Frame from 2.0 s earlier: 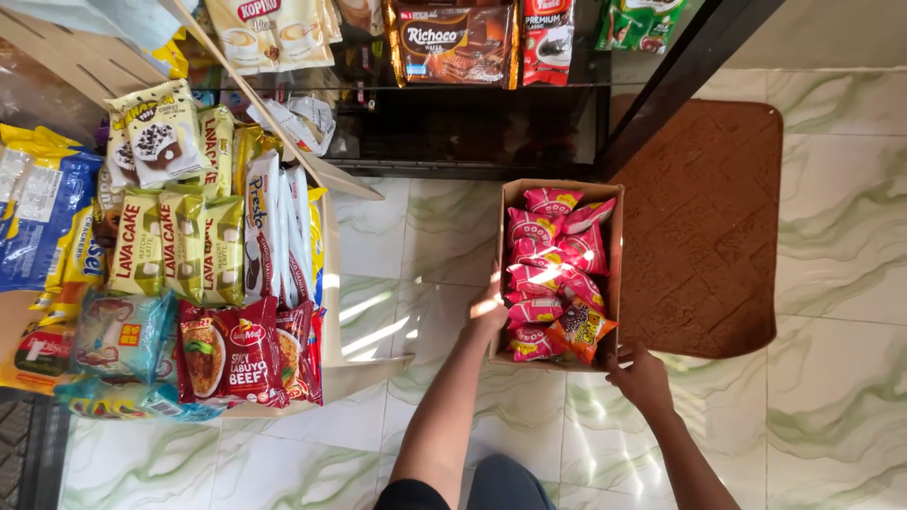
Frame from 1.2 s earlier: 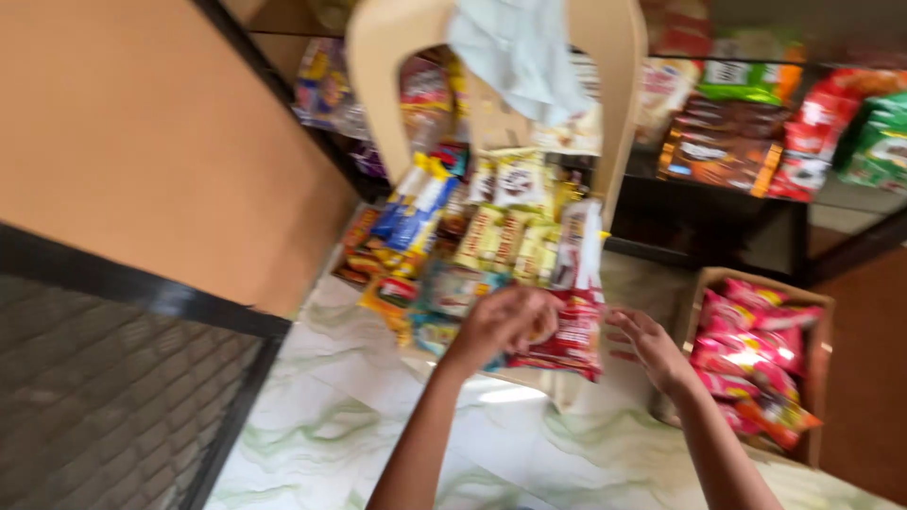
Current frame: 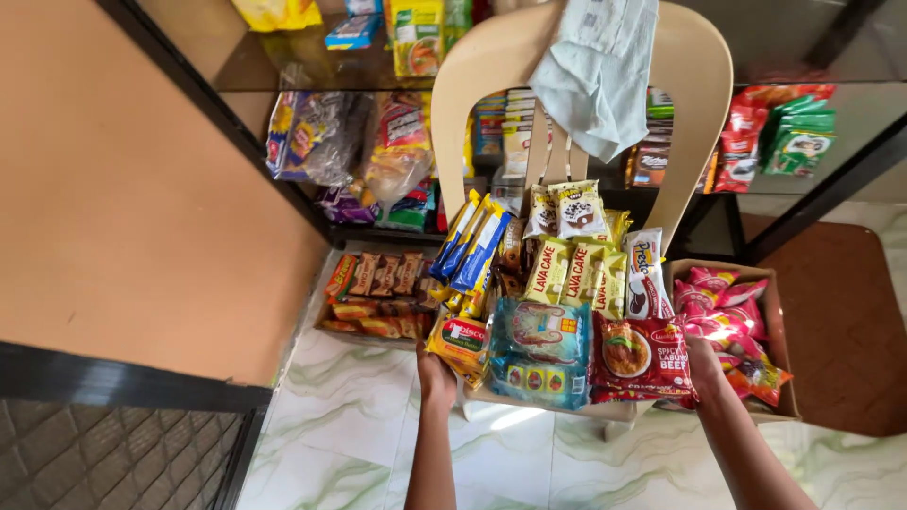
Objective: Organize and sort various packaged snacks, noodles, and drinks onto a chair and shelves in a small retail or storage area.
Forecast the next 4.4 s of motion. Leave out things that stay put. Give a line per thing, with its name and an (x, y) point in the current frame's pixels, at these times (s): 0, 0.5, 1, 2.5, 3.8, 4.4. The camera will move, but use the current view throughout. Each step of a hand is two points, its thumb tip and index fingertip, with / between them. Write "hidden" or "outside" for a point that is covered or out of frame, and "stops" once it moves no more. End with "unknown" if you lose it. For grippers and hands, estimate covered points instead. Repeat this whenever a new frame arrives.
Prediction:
beige plastic chair loaded with snacks: (570, 227) (583, 227) (616, 226) stops
teal clear noodle packet: (537, 381) (537, 381) (537, 381) (575, 415) (596, 367) (606, 332)
left hand: (420, 340)/(440, 323) (431, 331)/(457, 320) (415, 378)/(433, 370) (565, 456)/(565, 440) (563, 389)/(550, 354) (577, 351)/(574, 320)
right hand: (670, 329)/(648, 328) (687, 332)/(664, 331) (730, 305)/(729, 293) (587, 464)/(582, 446) (641, 374)/(655, 345) (635, 337)/(629, 313)

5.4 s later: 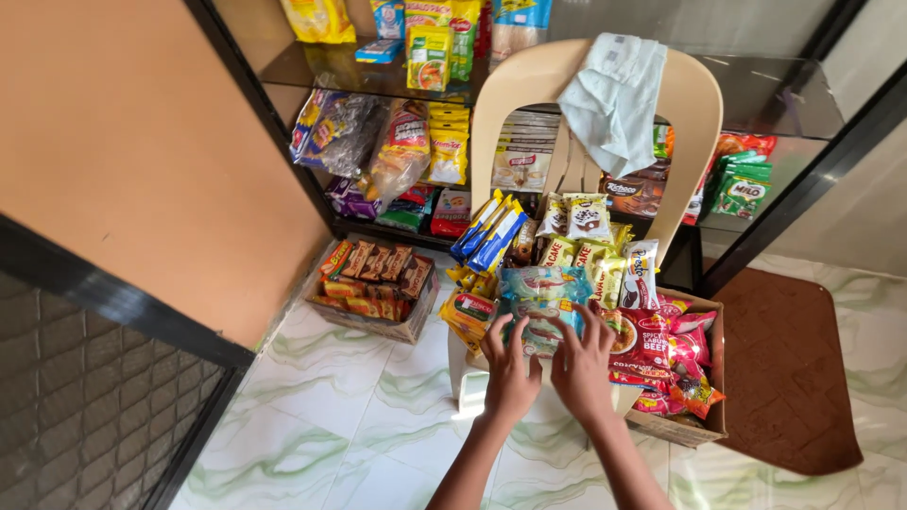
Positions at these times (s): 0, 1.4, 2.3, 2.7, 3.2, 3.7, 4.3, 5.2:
yellow-green Knorr sachets: (428, 58) (428, 58) (428, 58) (428, 58) (428, 58) (450, 69) (401, 79) (444, 304)
left hand: (534, 359)/(524, 317) (398, 285)/(385, 253) (399, 220)/(392, 188) (391, 196)/(387, 161) (421, 144)/(416, 111) (455, 93)/(424, 69) (416, 98)/(424, 95) (398, 325)/(410, 312)
right hand: (562, 348)/(550, 319) (397, 276)/(383, 251) (396, 213)/(395, 182) (389, 185)/(385, 155) (431, 141)/(431, 110) (468, 141)/(471, 108) (462, 109)/(464, 106) (449, 315)/(454, 315)

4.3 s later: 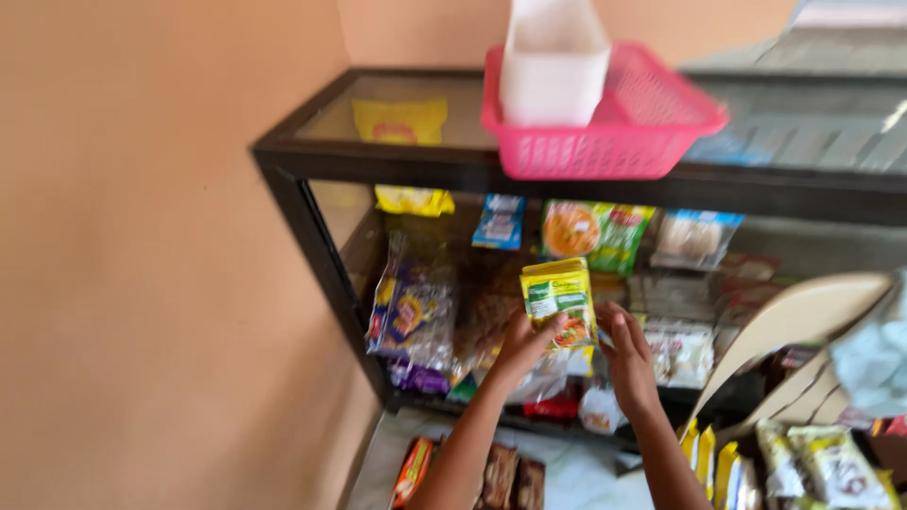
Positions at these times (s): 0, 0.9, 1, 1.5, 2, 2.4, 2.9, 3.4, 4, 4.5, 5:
yellow-green Knorr sachets: (558, 303) outside outside (510, 504) (483, 480) (523, 491) (515, 482) stops
cardboard box of Lava Cake and Bravo snacks: (471, 482) (471, 482) (471, 482) (438, 476) (410, 462) stops
light green pancit canton packet: (597, 232) (597, 232) (597, 232) (597, 232) (597, 232) (597, 232) (597, 232) (597, 232) (567, 248) (564, 289) (524, 434)
left hand: (568, 317)/(567, 303) outside outside outside outside/(463, 507) outside outside/(510, 489) (577, 391)/(571, 356) (575, 339)/(566, 305) (547, 330)/(547, 316) (509, 423)/(513, 410)
right hand: (620, 319)/(608, 304) outside outside outside (478, 495)/(478, 491) (527, 496)/(531, 491) (530, 501)/(530, 480) (578, 383)/(580, 361) (585, 277)/(613, 263) (571, 309)/(577, 300) (565, 440)/(561, 423)

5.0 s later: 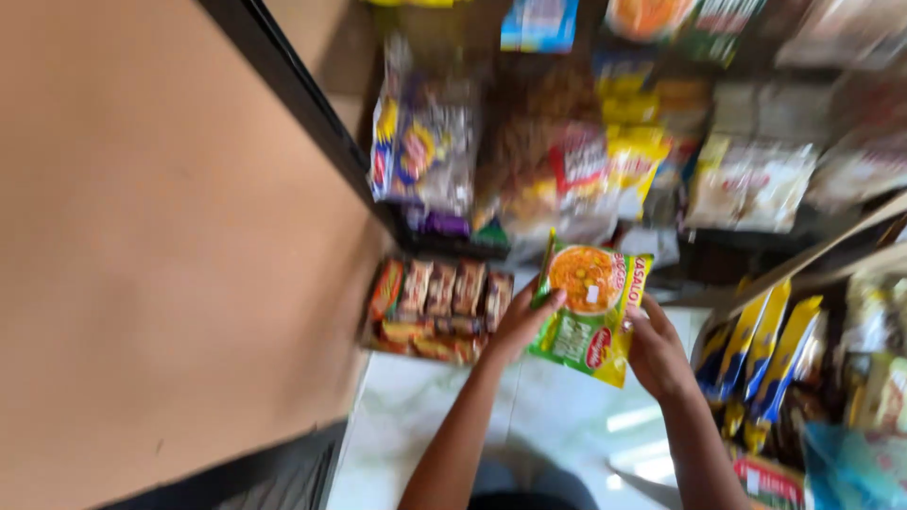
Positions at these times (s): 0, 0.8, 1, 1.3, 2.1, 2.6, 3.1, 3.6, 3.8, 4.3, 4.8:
light green pancit canton packet: (591, 307) (580, 337) (586, 345) (561, 333) stops
dark green pancit canton packet: (683, 20) hidden hidden hidden outside (625, 41) (630, 53) (630, 220) (591, 285) (593, 335) (590, 338)
red pancit canton packet: hidden hidden hidden hidden hidden outside (732, 90) (710, 90) stops
left hand: (562, 288)/(563, 269) (554, 364)/(551, 345) (553, 366)/(549, 345) (578, 319)/(585, 284) (644, 174)/(633, 130) (641, 154)/(625, 85) (604, 140)/(624, 74) (567, 303)/(622, 278) (536, 349)/(579, 329) (547, 369)/(558, 344) (551, 362)/(554, 335)
right hand: (633, 309)/(624, 288) (585, 334)/(603, 330) (586, 344)/(617, 333) (591, 305)/(598, 277) outside (653, 47)/(689, 15) (742, 137)/(764, 100) (729, 273)/(665, 243) (619, 320)/(614, 297) (601, 333)/(619, 326) (572, 353)/(575, 318)

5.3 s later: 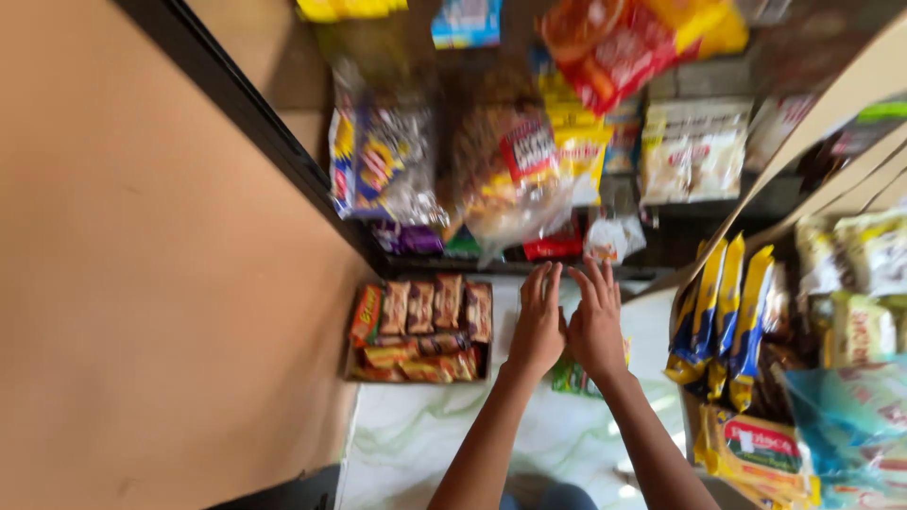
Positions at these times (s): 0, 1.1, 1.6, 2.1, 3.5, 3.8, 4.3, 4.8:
red pancit canton packet: (612, 42) (555, 127) (561, 360) (604, 351) (593, 369) stops
red pancit canton packet: (704, 25) (704, 25) (704, 25) (704, 25) (704, 25) (704, 25) (660, 111) (637, 297)
left hand: (557, 319)/(556, 267) (455, 178)/(509, 165) (538, 374)/(524, 347) (563, 387)/(556, 369) (573, 299)/(574, 265) (617, 203)/(613, 162) (565, 232)/(569, 213) (558, 268)/(568, 245)
right hand: (577, 314)/(571, 271) (635, 169)/(621, 143) (581, 374)/(581, 363) (617, 371)/(623, 362) (587, 304)/(594, 269) (650, 187)/(652, 133) (681, 161)/(678, 150) (675, 313)/(662, 294)

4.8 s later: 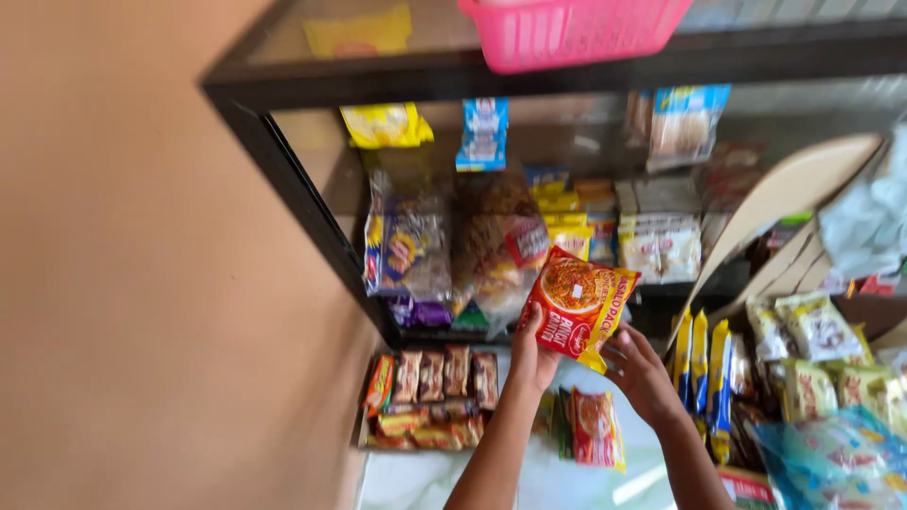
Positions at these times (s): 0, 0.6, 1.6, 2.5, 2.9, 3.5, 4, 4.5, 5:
red pancit canton packet: (578, 306) (587, 407) (523, 448) (521, 486) stops
blue and clear wheat noodle packet: (687, 123) (687, 123) (687, 123) (687, 123) (687, 123) (675, 158) (674, 162) (640, 172) (595, 190)
blue and clear wheat noodle packet: (638, 116) (638, 116) (638, 116) (638, 116) (638, 116) hidden hidden hidden (540, 182)
left hand: (536, 304)/(544, 290) (536, 448)/(535, 439) (517, 467)/(494, 462) (544, 316)/(555, 292) (626, 233)/(620, 197) (671, 155)/(629, 123) (672, 147)/(660, 135) (636, 178)/(598, 136) (563, 213)/(506, 179)
right hand: (622, 336)/(614, 325) (599, 426)/(612, 410) (549, 477)/(545, 470) (556, 323)/(570, 290) (654, 218)/(685, 180) (644, 207)/(678, 167) (653, 204)/(677, 166) (665, 184)/(723, 164) (595, 223)/(610, 214)

